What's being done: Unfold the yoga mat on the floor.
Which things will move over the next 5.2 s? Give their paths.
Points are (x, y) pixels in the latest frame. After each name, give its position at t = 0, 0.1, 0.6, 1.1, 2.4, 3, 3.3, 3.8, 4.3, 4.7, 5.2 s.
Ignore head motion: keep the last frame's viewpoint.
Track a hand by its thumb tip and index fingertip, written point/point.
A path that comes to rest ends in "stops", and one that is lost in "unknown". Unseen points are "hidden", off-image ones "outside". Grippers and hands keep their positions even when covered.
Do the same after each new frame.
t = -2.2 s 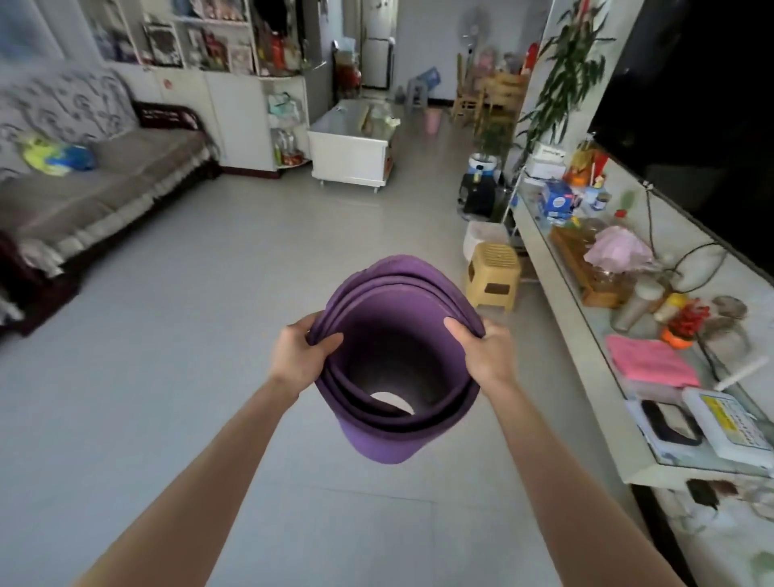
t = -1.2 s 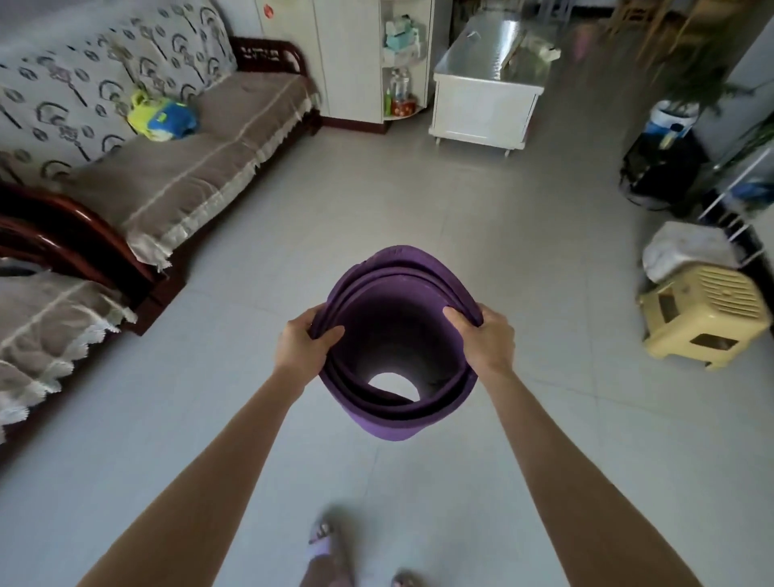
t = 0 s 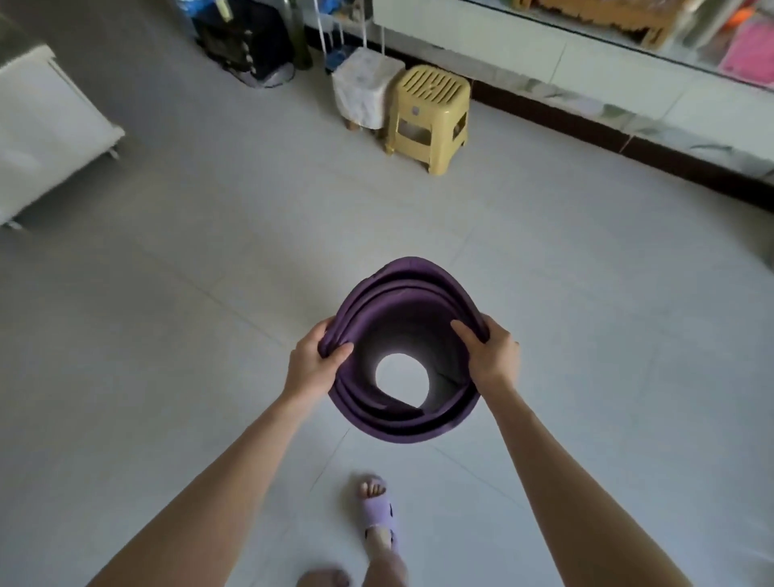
purple yoga mat: (404, 349) (410, 343) (413, 365) (386, 412) (301, 465) (346, 439) (435, 488) (443, 483) (451, 486) (456, 490) (471, 499)
left hand: (352, 344)/(344, 320) (362, 335)/(358, 313) (378, 343)/(378, 323) (368, 374)/(364, 365) (274, 479)/(270, 460) (366, 486)/(364, 453) (490, 562)/(480, 525) (476, 542)/(466, 510) (494, 552)/(486, 515) (453, 527)/(452, 498) (390, 493)/(375, 461)
right hand: (457, 316)/(461, 315) (461, 321)/(466, 320) (454, 362)/(457, 361) (432, 393)/(441, 403) (315, 486)/(319, 491) (416, 510)/(422, 514) outside/(578, 583) (514, 554)/(537, 542) (522, 562)/(543, 548) (499, 545)/(516, 523) (419, 485)/(433, 456)

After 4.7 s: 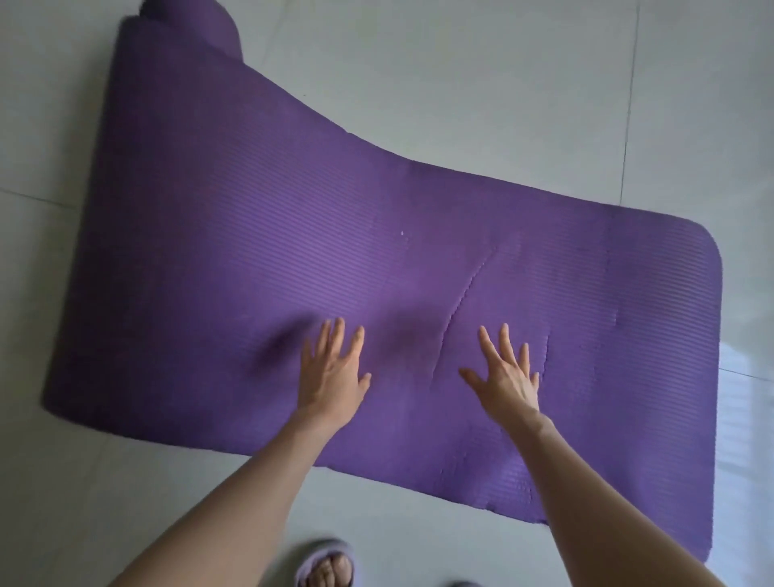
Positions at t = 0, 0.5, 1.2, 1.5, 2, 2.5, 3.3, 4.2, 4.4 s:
purple yoga mat: (363, 303) (353, 258) (182, 242) (153, 249) (140, 251) (101, 266) (125, 265) (111, 268) (130, 267)
left hand: (369, 364)/(357, 317) (158, 315)/(109, 261) (80, 257)/(91, 274) (73, 256)/outside (5, 254)/(17, 280) outside outside (5, 297)/outside (31, 321)/outside
right hand: (460, 365)/(482, 323) (229, 275)/(259, 215) (100, 233)/(69, 183) (75, 225)/(18, 185) (74, 247)/(27, 195) (6, 260)/outside (41, 279)/(22, 245) (31, 253)/(4, 204) (55, 271)/(6, 216)

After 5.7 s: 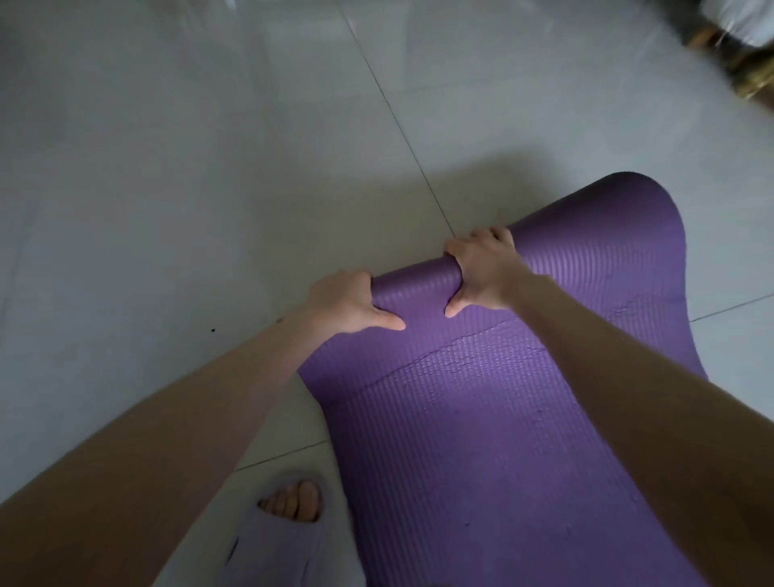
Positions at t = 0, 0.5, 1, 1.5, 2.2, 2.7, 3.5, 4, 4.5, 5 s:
purple yoga mat: (502, 405) (498, 372) (456, 314) (434, 273) (427, 248) (425, 241) (399, 190) (406, 211) (403, 219) (392, 194)
left hand: (408, 323)/(373, 295) (407, 298)/(382, 213) (372, 236)/(347, 256) (351, 208)/(313, 163) (348, 212)/(327, 153) (322, 170)/(315, 151) (354, 154)/(324, 141) (332, 185)/(314, 146) (348, 187)/(336, 150) (338, 163)/(331, 132)
right hand: (442, 317)/(451, 269) (442, 282)/(446, 211) (422, 255)/(425, 208) (403, 207)/(414, 150) (395, 201)/(404, 135) (394, 172)/(403, 128) (387, 147)/(399, 147) (378, 165)/(396, 130) (373, 174)/(399, 138) (364, 148)/(389, 121)

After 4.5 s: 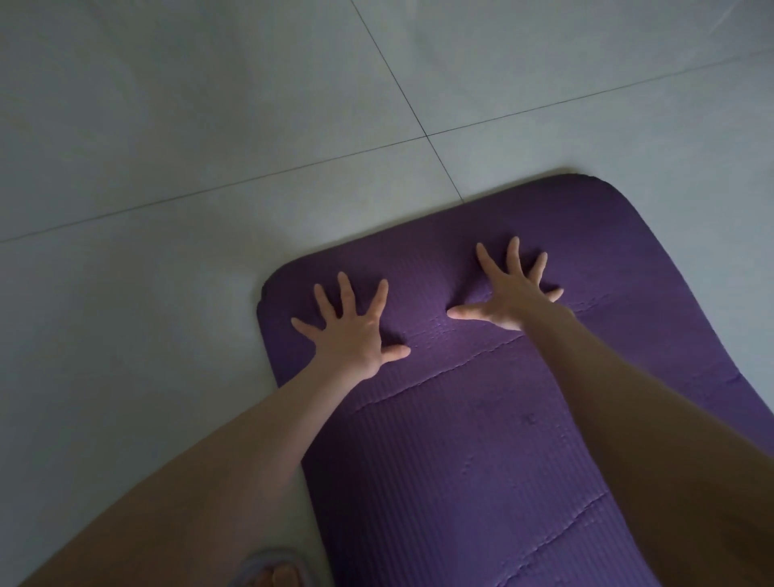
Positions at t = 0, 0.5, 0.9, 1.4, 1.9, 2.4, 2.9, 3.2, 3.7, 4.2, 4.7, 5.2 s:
purple yoga mat: (508, 405) (480, 367) (479, 352) (487, 379) (489, 393) (492, 440) (536, 496) (551, 538) (548, 584) (539, 558) (542, 548) (544, 549)
left hand: (411, 343)/(383, 274) (383, 284)/(366, 224) (379, 260)/(362, 202) (423, 334)/(401, 254) (426, 336)/(399, 256) (544, 531)/(562, 423) outside/(636, 498) outside/(705, 570) outside outside outside outside
right hand: (445, 313)/(478, 241) (421, 253)/(450, 198) (415, 231)/(445, 180) (482, 306)/(531, 251) (485, 307)/(530, 252) (621, 569)/(693, 505) outside outside outside outside outside outside

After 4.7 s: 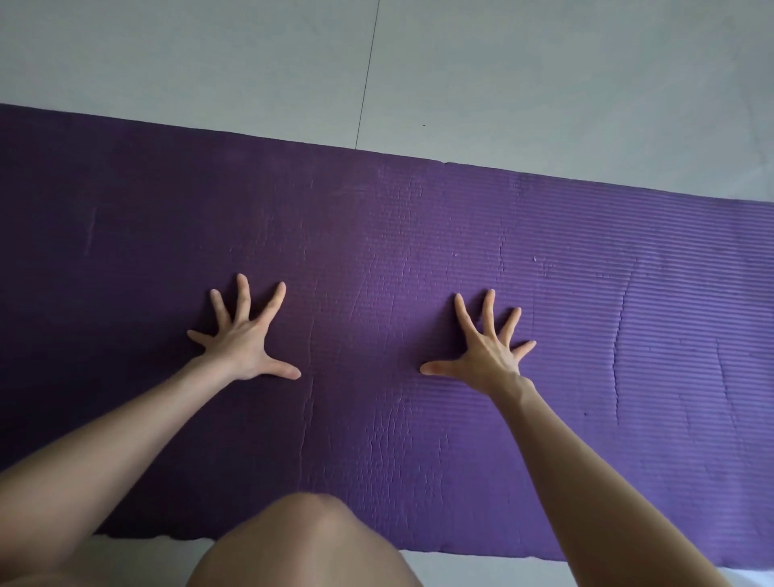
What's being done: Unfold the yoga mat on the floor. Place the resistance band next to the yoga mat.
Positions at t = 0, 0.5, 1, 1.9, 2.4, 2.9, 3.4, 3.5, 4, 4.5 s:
purple yoga mat: (345, 339) (346, 338) (348, 337) (338, 306) stops
right hand: (418, 370)/(456, 295) (416, 364)/(455, 291) (417, 363)/(456, 289) (584, 316)/(632, 209) unknown

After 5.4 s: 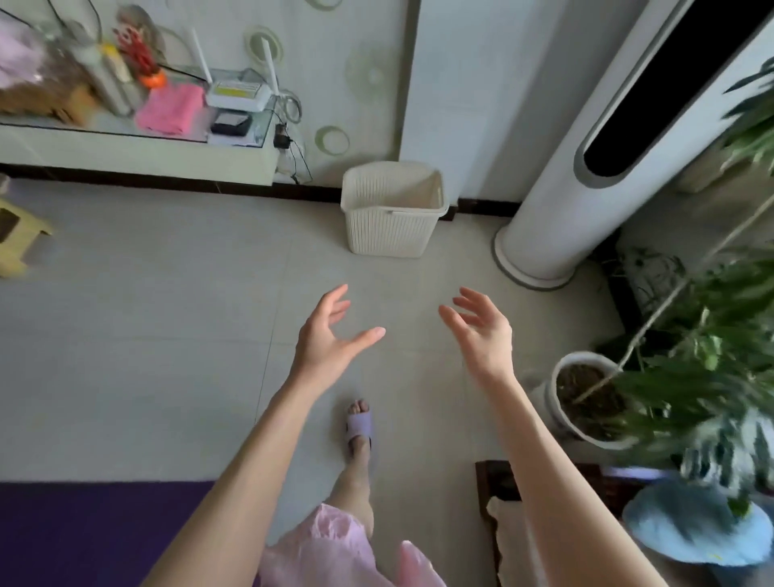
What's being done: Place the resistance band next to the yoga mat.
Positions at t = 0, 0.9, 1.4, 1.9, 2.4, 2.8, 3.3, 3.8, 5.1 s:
blue resistance band with striped handles: hidden (359, 225) (359, 225) (359, 225) (359, 225) (361, 224) (371, 210) (391, 128) (338, 183)
left hand: (381, 329)/(349, 283) (387, 107)/(365, 100) (378, 113)/(362, 114) (371, 167)/(358, 173) (367, 207)/(357, 209) (364, 221)/(355, 224) (367, 212)/(367, 213) (388, 120)/(388, 129) (323, 173)/(337, 174)
right hand: (443, 305)/(458, 287) (420, 94)/(426, 93) (400, 105)/(404, 108) (383, 162)/(386, 164) (369, 201)/(373, 207) (363, 216)/(367, 221) (372, 203)/(373, 203) (395, 121)/(396, 124) (338, 178)/(358, 190)

